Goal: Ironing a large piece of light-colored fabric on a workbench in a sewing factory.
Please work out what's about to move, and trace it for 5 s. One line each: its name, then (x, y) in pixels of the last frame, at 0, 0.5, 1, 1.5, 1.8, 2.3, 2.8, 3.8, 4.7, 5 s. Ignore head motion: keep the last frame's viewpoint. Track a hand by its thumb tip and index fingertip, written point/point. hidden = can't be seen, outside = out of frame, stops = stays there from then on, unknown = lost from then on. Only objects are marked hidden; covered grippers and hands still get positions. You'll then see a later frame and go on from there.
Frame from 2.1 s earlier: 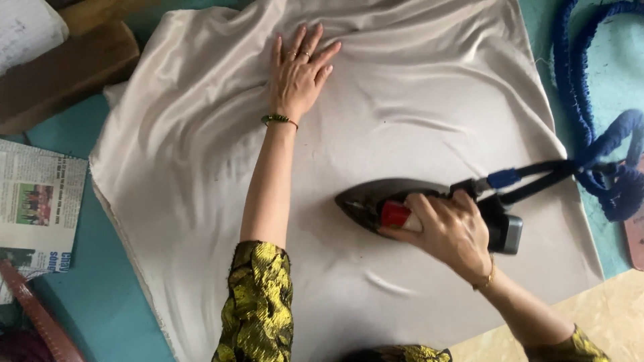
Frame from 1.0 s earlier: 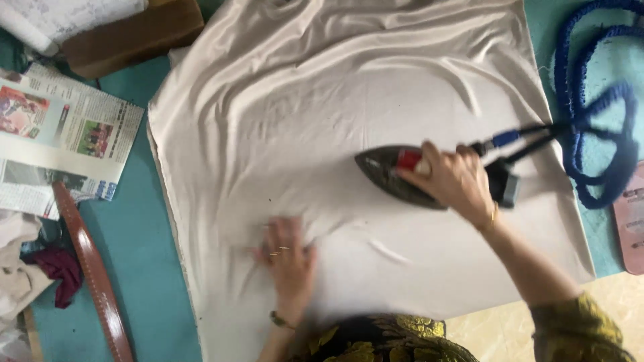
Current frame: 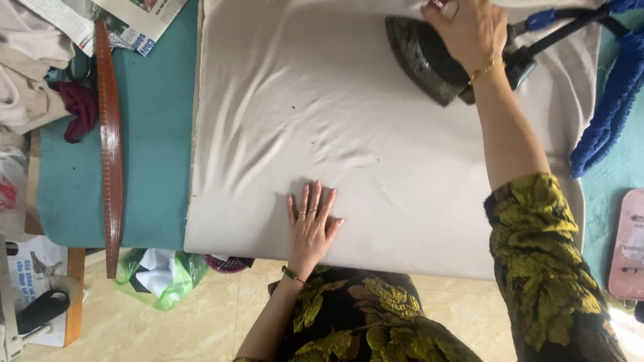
black steam iron with blue hose: (453, 57) (420, 215) (412, 116) (414, 31) (415, 58) (374, 182) (365, 167) hidden (312, 161) (316, 77)
left hand: (344, 218)/(333, 186) (283, 180)/(259, 156) (268, 165)/(241, 147) (266, 165)/(238, 147) (266, 164)/(238, 145) (259, 155)/(236, 130) (245, 40)/(236, 11) (239, 35)/(227, 3) (236, 106)/(219, 75) (214, 125)/(201, 97)
right hand: (421, 15)/(448, 12) (383, 213)/(411, 196) (378, 100)/(413, 88) outside (376, 23)/(410, 20) (346, 162)/(381, 164) (349, 141)/(379, 155) unknown

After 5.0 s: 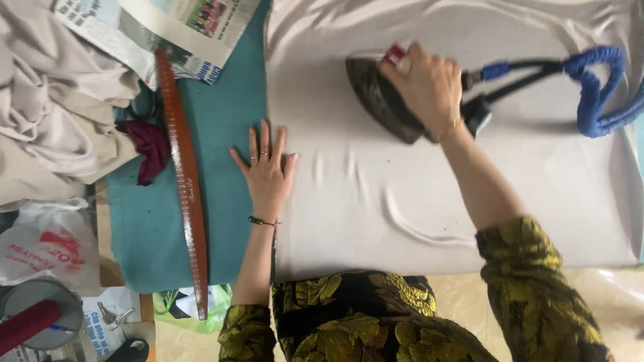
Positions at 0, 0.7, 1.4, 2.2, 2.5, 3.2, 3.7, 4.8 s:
black steam iron with blue hose: (411, 98) (412, 92) (349, 180) (338, 217) (324, 176) (337, 207) (335, 71) (377, 165)
left hand: (296, 153)/(283, 127) (284, 148)/(276, 124) (247, 155)/(244, 141) (247, 220)/(238, 208) (247, 220)/(238, 209) (255, 217)/(251, 205) (317, 193)/(294, 166) outside/(287, 20)
right hand: (381, 64)/(413, 65) (377, 78)/(406, 63) (321, 198)/(336, 173) (307, 234)/(317, 204) (288, 180)/(312, 162) (303, 225)/(325, 199) (290, 44)/(322, 34) (338, 188)/(370, 169)

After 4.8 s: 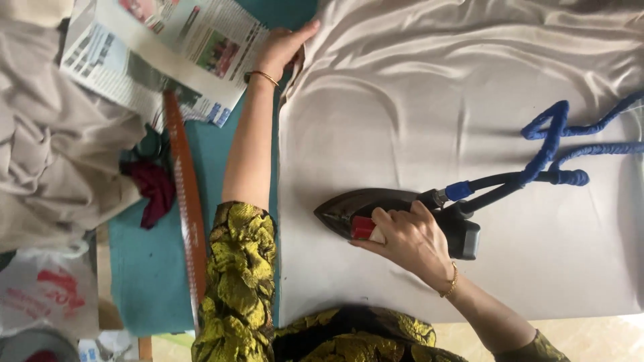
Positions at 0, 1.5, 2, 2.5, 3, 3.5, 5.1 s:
black steam iron with blue hose: (392, 221) (350, 94) (359, 219) (346, 107) (345, 115) (349, 107) (438, 109)
left hand: (317, 24)/(303, 59) (244, 70)/(253, 67) (267, 208)/(270, 198) (341, 226)/(327, 202) (338, 225)/(314, 196) (333, 225)/(315, 200) (357, 232)/(350, 200)
right hand: (352, 242)/(385, 225) (303, 76)/(335, 60) (320, 239)/(342, 212) (299, 86)/(332, 73) (303, 102)/(337, 82) (303, 91)/(338, 74) (400, 93)/(433, 81)

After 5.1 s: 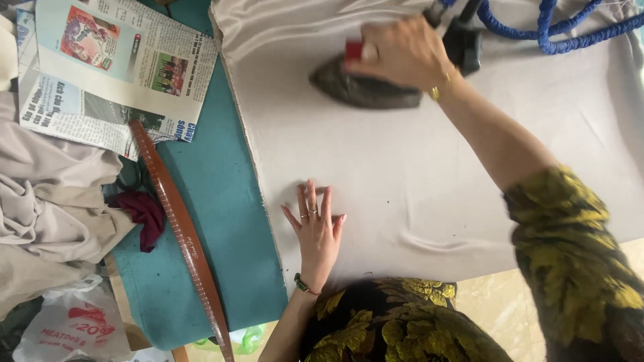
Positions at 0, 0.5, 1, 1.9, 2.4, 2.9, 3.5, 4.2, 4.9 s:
black steam iron with blue hose: (390, 74) (389, 82) (392, 79) (476, 122) hidden hidden (519, 275) (478, 247) (434, 216)
left hand: (345, 215)/(329, 186) (346, 213)/(327, 185) (338, 218)/(316, 192) (385, 248)/(363, 217) (432, 269)/(406, 242) (487, 295)/(478, 263) (339, 292)/(302, 290) (300, 321)/(302, 320) (344, 323)/(322, 318)
right hand: (348, 68)/(378, 47) (348, 78)/(381, 54) (350, 69)/(385, 54) (443, 118)/(474, 93) unknown

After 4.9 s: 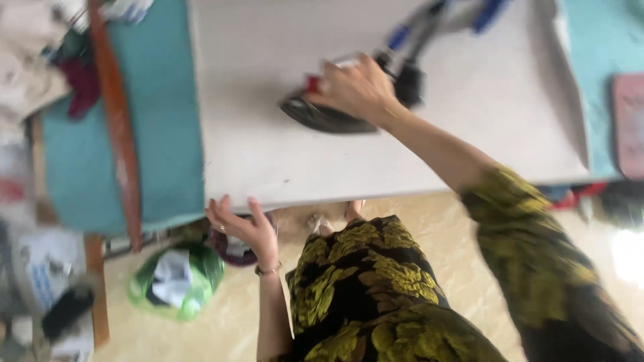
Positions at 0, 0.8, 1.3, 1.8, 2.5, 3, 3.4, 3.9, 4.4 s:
black steam iron with blue hose: (347, 104) (393, 141) (394, 7) (417, 35) (451, 77) outside (429, 63) (361, 44) (342, 58)
left hand: (249, 198)/(230, 196) (321, 161)/(298, 145) (328, 150)/(298, 130) (326, 151)/(298, 131) (343, 113)/(321, 87) (328, 115)/(300, 93) (305, 137)/(275, 118) (265, 141)/(229, 127) (227, 146)/(193, 139)
right hand: (305, 98)/(327, 72) (352, 143)/(376, 116) outside unknown

